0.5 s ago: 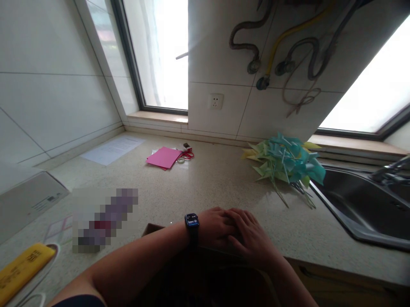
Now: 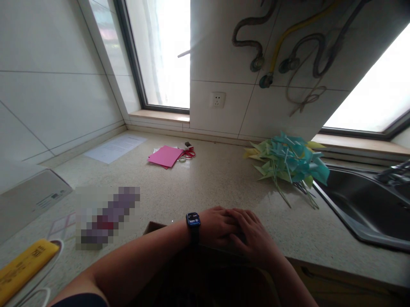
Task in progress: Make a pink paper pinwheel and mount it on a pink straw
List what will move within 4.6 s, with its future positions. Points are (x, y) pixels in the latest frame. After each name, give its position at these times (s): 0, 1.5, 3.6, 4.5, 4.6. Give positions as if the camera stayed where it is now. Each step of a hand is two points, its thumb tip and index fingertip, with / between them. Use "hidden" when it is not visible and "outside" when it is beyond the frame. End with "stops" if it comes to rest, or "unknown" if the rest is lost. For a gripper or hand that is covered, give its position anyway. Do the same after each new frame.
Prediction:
small dark and white box: (188, 144) (188, 144) hidden (242, 157) (240, 157)
left hand: (235, 244)/(245, 233) (233, 243)/(244, 233) (218, 213)/(221, 211) (217, 216)/(217, 212) (217, 215)/(217, 212)

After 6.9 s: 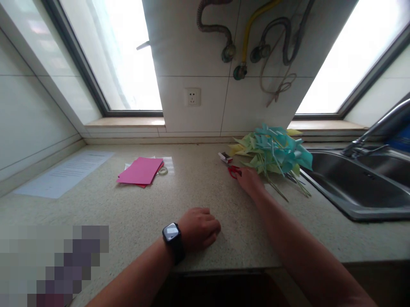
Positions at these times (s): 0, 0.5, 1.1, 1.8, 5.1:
small tape roll: (163, 171) (163, 171) (171, 175) hidden (224, 170)
right hand: (234, 172)/(236, 167) (213, 172)/(214, 166) (171, 179)/(170, 173) (222, 173)/(221, 167) (230, 168)/(231, 163)

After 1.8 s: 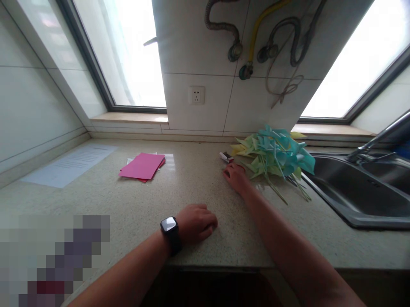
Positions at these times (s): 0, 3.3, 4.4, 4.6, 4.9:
stack of pink paper: (142, 166) hidden (203, 172) stops
right hand: (222, 172)/(222, 166) (230, 167)/(231, 162) (220, 183)/(218, 179) (217, 185)/(211, 177) (211, 185)/(208, 177)

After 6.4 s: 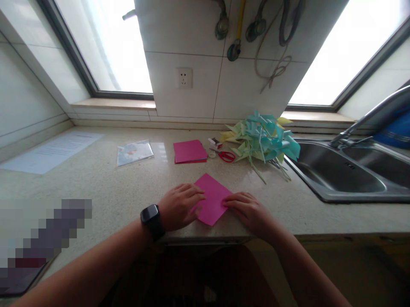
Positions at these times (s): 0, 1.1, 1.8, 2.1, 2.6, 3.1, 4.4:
single pink paper square: (210, 199) (205, 203) (206, 206) (205, 207) stops
left hand: (199, 208)/(207, 201) (200, 231)/(208, 213) stops
right hand: (231, 208)/(220, 206) (218, 238)/(211, 234) (218, 239)/(213, 237) (216, 240)/(212, 238) (215, 241)/(212, 241) (215, 241)/(211, 238) (215, 242)/(208, 233)

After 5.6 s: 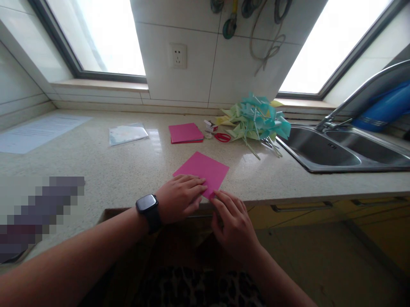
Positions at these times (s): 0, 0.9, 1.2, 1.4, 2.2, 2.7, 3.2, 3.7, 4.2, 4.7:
left hand: (201, 200)/(208, 190) (200, 200)/(207, 190) (200, 200)/(204, 184) (200, 200)/(205, 183) (201, 201)/(205, 185) (201, 200)/(206, 188) (201, 200)/(202, 183) stops
right hand: (217, 212)/(209, 200) (211, 210)/(207, 189) (209, 209)/(206, 186) (209, 208)/(205, 184) (212, 210)/(206, 188) (208, 209)/(204, 184) (203, 210)/(204, 180) (204, 212)/(206, 184) (208, 220)/(210, 197) (208, 215)/(209, 192)

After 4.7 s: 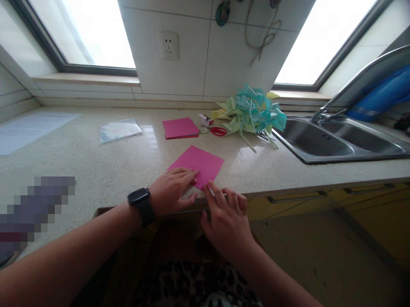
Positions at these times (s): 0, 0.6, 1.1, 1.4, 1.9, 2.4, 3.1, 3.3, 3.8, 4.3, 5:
left hand: (196, 194)/(200, 177) (197, 195)/(200, 179) (196, 194)/(200, 178) (197, 194)/(200, 178) (196, 194)/(200, 178) (197, 194)/(199, 182) (196, 195)/(200, 180) (196, 195)/(199, 180) (196, 195)/(200, 178) (196, 194)/(199, 188) (197, 194)/(200, 175)
right hand: (205, 210)/(205, 186) (199, 210)/(204, 180) (206, 207)/(206, 183) (208, 205)/(205, 189) (207, 204)/(205, 184) (209, 208)/(205, 189) (205, 203)/(203, 181) (204, 203)/(203, 178) (201, 204)/(201, 174) (203, 202)/(203, 175) (201, 206)/(202, 179)

